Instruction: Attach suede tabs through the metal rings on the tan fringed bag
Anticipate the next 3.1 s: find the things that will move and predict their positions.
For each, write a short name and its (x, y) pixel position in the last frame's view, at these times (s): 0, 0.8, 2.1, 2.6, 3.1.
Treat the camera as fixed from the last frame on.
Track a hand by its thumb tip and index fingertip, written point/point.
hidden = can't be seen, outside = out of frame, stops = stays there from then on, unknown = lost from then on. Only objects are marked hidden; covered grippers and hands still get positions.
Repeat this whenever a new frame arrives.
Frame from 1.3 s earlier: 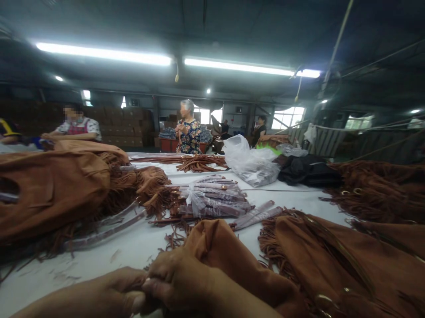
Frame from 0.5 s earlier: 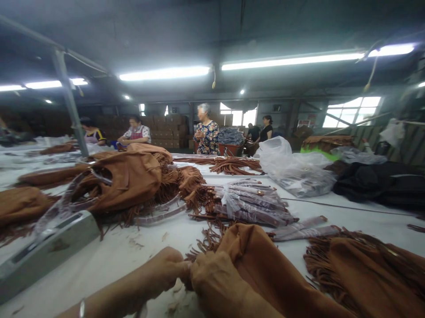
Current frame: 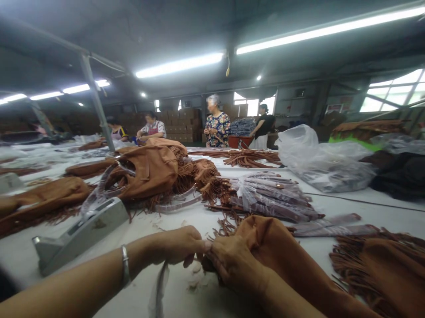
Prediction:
tan fringed suede bag with wrapped handle: (289, 265) (297, 268) outside outside outside
left hand: (213, 243)/(200, 263) (201, 240)/(198, 272) (149, 298)/(146, 291) (214, 273)/(217, 254) unknown
right hand: (212, 256)/(210, 259) (203, 251)/(208, 264) (242, 231)/(242, 220) (313, 271)/(310, 270) (336, 268)/(322, 258)

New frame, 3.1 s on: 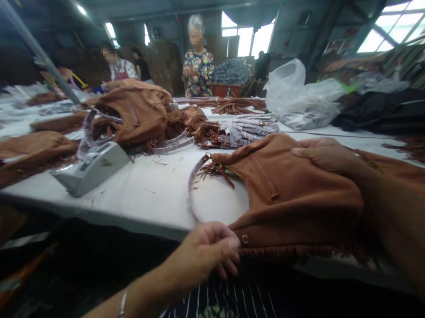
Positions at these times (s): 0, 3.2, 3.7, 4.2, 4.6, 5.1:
tan fringed suede bag with wrapped handle: (292, 194) (150, 104) stops
tan fringed suede bag: (395, 175) (233, 208) (262, 199) (270, 174) (255, 158) (255, 158)
plastic-wrapped strap with suede tabs: (293, 146) (293, 146) (293, 146) (292, 142) (254, 117) (197, 152)
left hand: (238, 237)/(238, 243) (182, 152)/(181, 158) (219, 166)/(217, 170) (219, 161)/(216, 166) (205, 138)/(208, 143) (180, 124)/(193, 125)
right hand: (292, 152)/(285, 151) (242, 237)/(235, 227) (300, 182)/(292, 188) (275, 148)/(276, 151) (245, 106)/(248, 116) (182, 133)/(189, 146)

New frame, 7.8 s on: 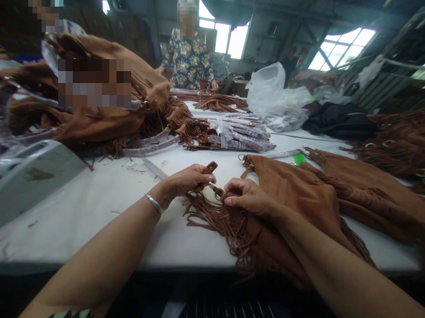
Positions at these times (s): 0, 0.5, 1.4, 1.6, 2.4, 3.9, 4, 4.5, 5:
tan fringed suede bag: (292, 216) (288, 200) (285, 204) (291, 200) (307, 202) (294, 201) (293, 201) (299, 205) (294, 206)
plastic-wrapped strap with suede tabs: (163, 176) (171, 178) (172, 179) (178, 180) (194, 190) (171, 185) (169, 184) (165, 187) (166, 191)
left hand: (217, 180)/(215, 183) (219, 163)/(215, 170) (220, 188)/(215, 191) (231, 184)/(226, 184) (231, 175)/(225, 178) (224, 186)/(224, 192) (222, 188)/(223, 193) (215, 176)/(212, 179) (223, 190)/(218, 196)
right hand: (226, 202)/(226, 196) (236, 187)/(234, 183) (232, 201)/(229, 190) (234, 194)/(236, 184) (238, 193)/(235, 186) (233, 189)/(230, 186) (233, 188)/(226, 179) (232, 188)/(222, 178) (229, 198)/(224, 188)

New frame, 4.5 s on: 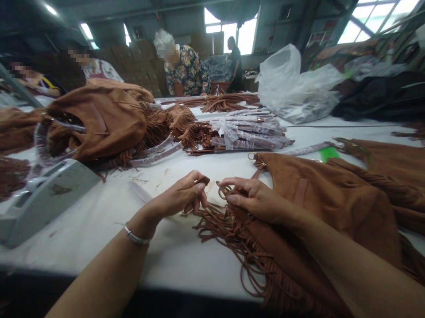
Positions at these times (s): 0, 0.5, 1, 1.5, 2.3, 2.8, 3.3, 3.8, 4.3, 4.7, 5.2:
tan fringed suede bag: (315, 223) (310, 223) (308, 213) (310, 219) (305, 217) (310, 218) (309, 220) (309, 219) (305, 218) (305, 219) (309, 217)
left hand: (206, 185)/(206, 187) (217, 200)/(214, 207) (217, 189)/(217, 200) (217, 190)/(216, 204) (217, 196)/(217, 208) (220, 195)/(219, 208) (215, 194)/(216, 207) (216, 196)/(217, 210) (215, 200)/(214, 214) (220, 206)/(216, 221) (222, 202)/(217, 216)
right hand: (228, 198)/(218, 185) (226, 209)/(222, 196) (227, 198)/(224, 190) (223, 207)/(223, 194) (224, 207)/(221, 200) (225, 204)/(227, 198) (227, 206)/(227, 199) (226, 210)/(225, 202) (224, 213)/(221, 203) (225, 211)/(219, 199) (228, 206)/(236, 204)

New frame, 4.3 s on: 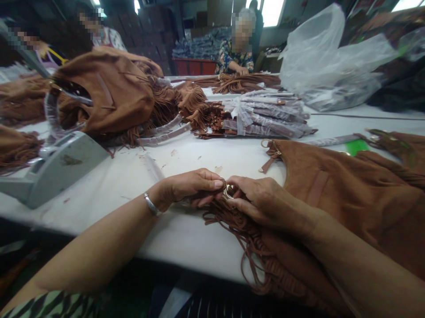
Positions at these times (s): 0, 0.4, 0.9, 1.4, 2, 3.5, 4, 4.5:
tan fringed suede bag: (331, 215) (330, 216) (332, 214) (332, 211) (362, 222) hidden hidden (381, 211)
plastic-wrapped strap with suede tabs: (157, 175) (159, 177) (161, 177) (152, 181) (107, 152) hidden hidden hidden
left hand: (225, 185)/(221, 199) (229, 192)/(223, 207) (232, 188)/(225, 201) (232, 191)/(219, 203) (246, 189)/(231, 193) unknown
right hand: (233, 199)/(230, 189) (234, 197)/(228, 184) (237, 193)/(245, 192) (242, 185)/(234, 182) (251, 181)/(252, 187) unknown

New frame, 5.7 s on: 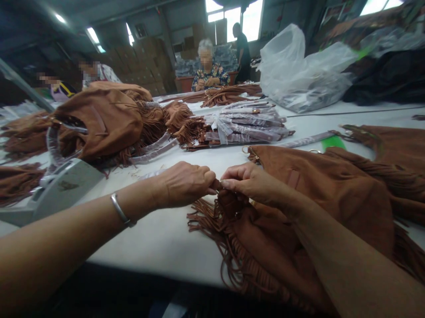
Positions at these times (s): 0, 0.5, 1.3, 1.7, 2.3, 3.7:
tan fringed suede bag: (305, 216) (309, 214) (318, 213) (318, 217) (318, 221) (314, 215)
plastic-wrapped strap with suede tabs: (214, 185) (137, 206) (226, 176) (179, 180) (176, 186) (221, 178)
left hand: (215, 193)/(207, 185) (219, 193)/(210, 189) (228, 180)/(219, 172) (222, 194)/(218, 190) (223, 201)/(220, 200) (229, 181)/(216, 180)
right hand: (221, 183)/(223, 189) (224, 181)/(223, 186) (234, 172)/(239, 181) (225, 177)/(230, 186) (222, 178)/(227, 189) (223, 187)/(230, 186)

